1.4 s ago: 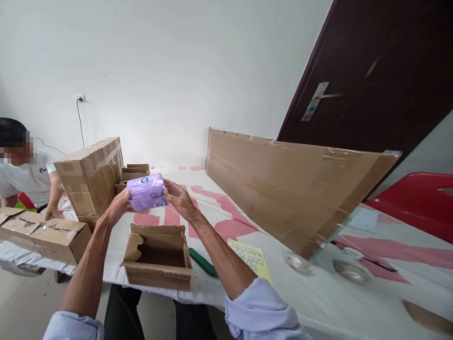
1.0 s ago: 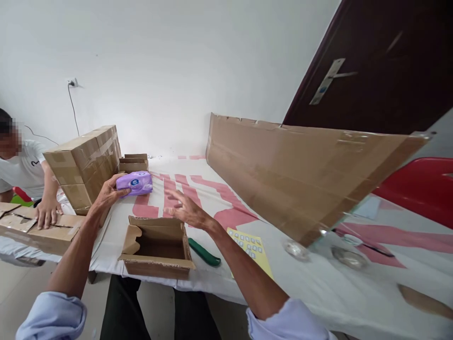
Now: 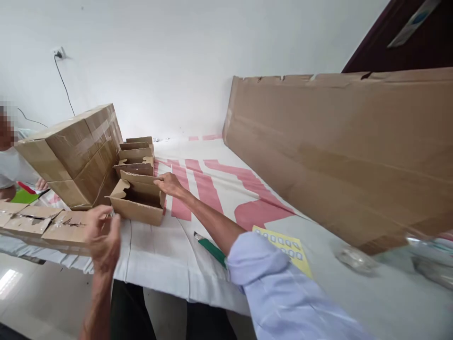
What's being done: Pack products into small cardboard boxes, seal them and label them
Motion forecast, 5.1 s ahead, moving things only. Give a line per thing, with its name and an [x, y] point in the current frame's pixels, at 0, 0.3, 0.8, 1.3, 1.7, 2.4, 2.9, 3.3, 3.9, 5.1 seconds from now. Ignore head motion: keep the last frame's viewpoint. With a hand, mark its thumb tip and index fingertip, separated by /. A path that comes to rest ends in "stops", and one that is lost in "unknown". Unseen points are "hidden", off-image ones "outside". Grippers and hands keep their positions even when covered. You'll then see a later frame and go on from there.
small cardboard box: [139, 199] [130, 197] [131, 182] [134, 173] [137, 166] stops
small taped cardboard box: [72, 231] [72, 231] [72, 231] [72, 231] [72, 231] [90, 232] [141, 242] [145, 240] [163, 242] [183, 244]
left hand: [119, 214]/[115, 209] [150, 220]/[144, 223] [146, 193]/[142, 197] unknown
right hand: [152, 181]/[156, 185] [158, 181]/[158, 176] [220, 258]/[216, 246] [221, 256]/[218, 246] [220, 261]/[219, 251] [218, 261]/[218, 254] [218, 262]/[218, 255] [212, 258]/[212, 246] [173, 262]/[162, 224] [157, 236]/[161, 237]

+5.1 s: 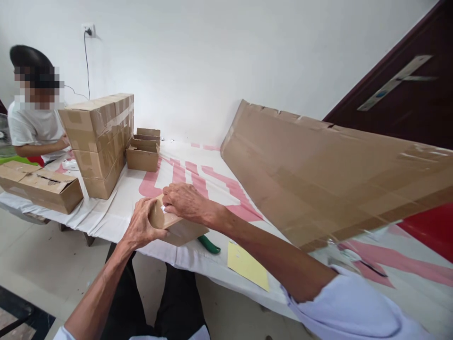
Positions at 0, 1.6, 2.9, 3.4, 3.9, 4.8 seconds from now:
small taped cardboard box: [177, 223] [180, 223] hidden hidden [150, 218] [153, 224]
green utility knife: [209, 245] [209, 245] [209, 245] [209, 245] [209, 245] [201, 237]
right hand: [165, 206]/[167, 209] [168, 205]/[166, 207] [274, 244]/[273, 246] [269, 243]/[265, 243] [264, 247]/[259, 249] [183, 218]/[183, 219]

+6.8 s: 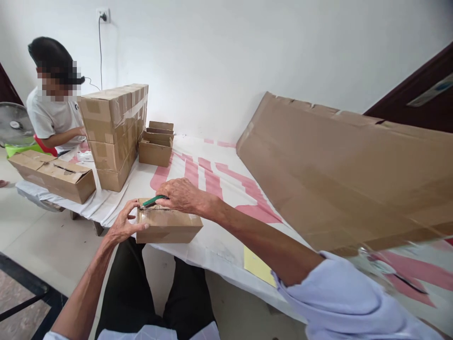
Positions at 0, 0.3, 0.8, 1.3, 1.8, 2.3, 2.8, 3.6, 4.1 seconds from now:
green utility knife: [154, 201] [155, 201] [167, 202] [200, 196] [239, 192] [232, 240] stops
left hand: [147, 226]/[145, 208] [148, 225]/[146, 207] [147, 226]/[144, 204] [145, 222]/[144, 202] [146, 221]/[143, 197] [140, 201]/[143, 197] [147, 229]/[143, 195] [150, 237]/[141, 190] [149, 242]/[140, 192]
right hand: [156, 201]/[161, 202] [157, 200]/[162, 203] [168, 202]/[172, 204] [198, 197]/[200, 200] [233, 194]/[230, 196] [204, 208]/[198, 201] [188, 242]/[188, 237] [178, 222]/[177, 214] unknown

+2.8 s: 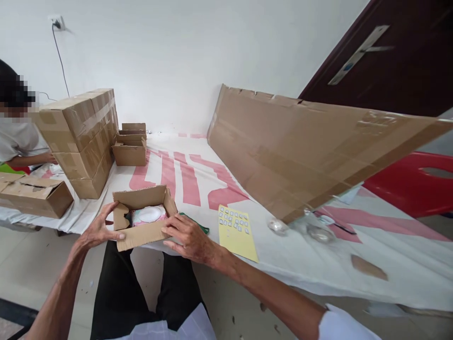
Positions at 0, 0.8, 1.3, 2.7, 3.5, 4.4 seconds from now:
pink product pack: [149, 215] [145, 218] hidden [143, 168] [144, 158] [140, 148]
left hand: [124, 234]/[120, 201] [126, 241]/[116, 197] [127, 246]/[114, 199] [133, 176]/[133, 164] [127, 160]/[132, 154] [118, 138]/[126, 148]
right hand: [164, 238]/[163, 233] [157, 221]/[155, 213] unknown

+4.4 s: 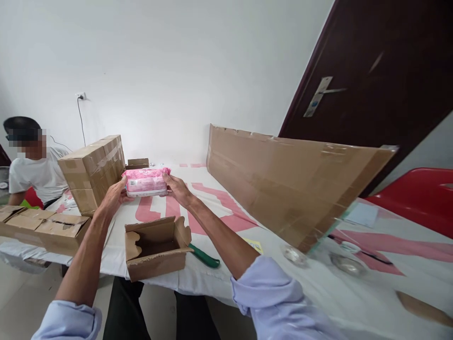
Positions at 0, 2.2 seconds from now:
right hand: [162, 172]/[154, 178] [200, 253]/[199, 249]

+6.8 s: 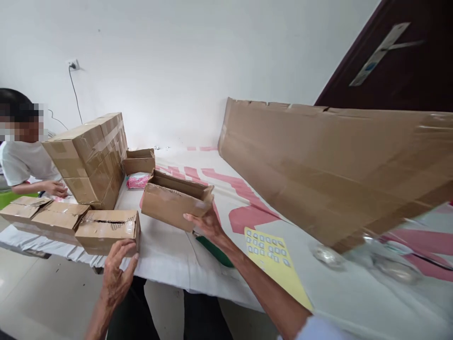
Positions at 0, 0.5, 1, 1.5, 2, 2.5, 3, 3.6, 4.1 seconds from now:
small taped cardboard box with torn top: [109, 231] [109, 231] [109, 231] [109, 231] [151, 247] [152, 248] [160, 244] [152, 248] [154, 254]
left hand: [135, 253]/[138, 247] [145, 271]/[148, 267] [147, 275]/[148, 269] [92, 257]/[80, 250] [127, 268]/[117, 249] [132, 274]/[126, 235] [145, 273]/[128, 233] [162, 274]/[143, 231] [167, 276]/[147, 231]

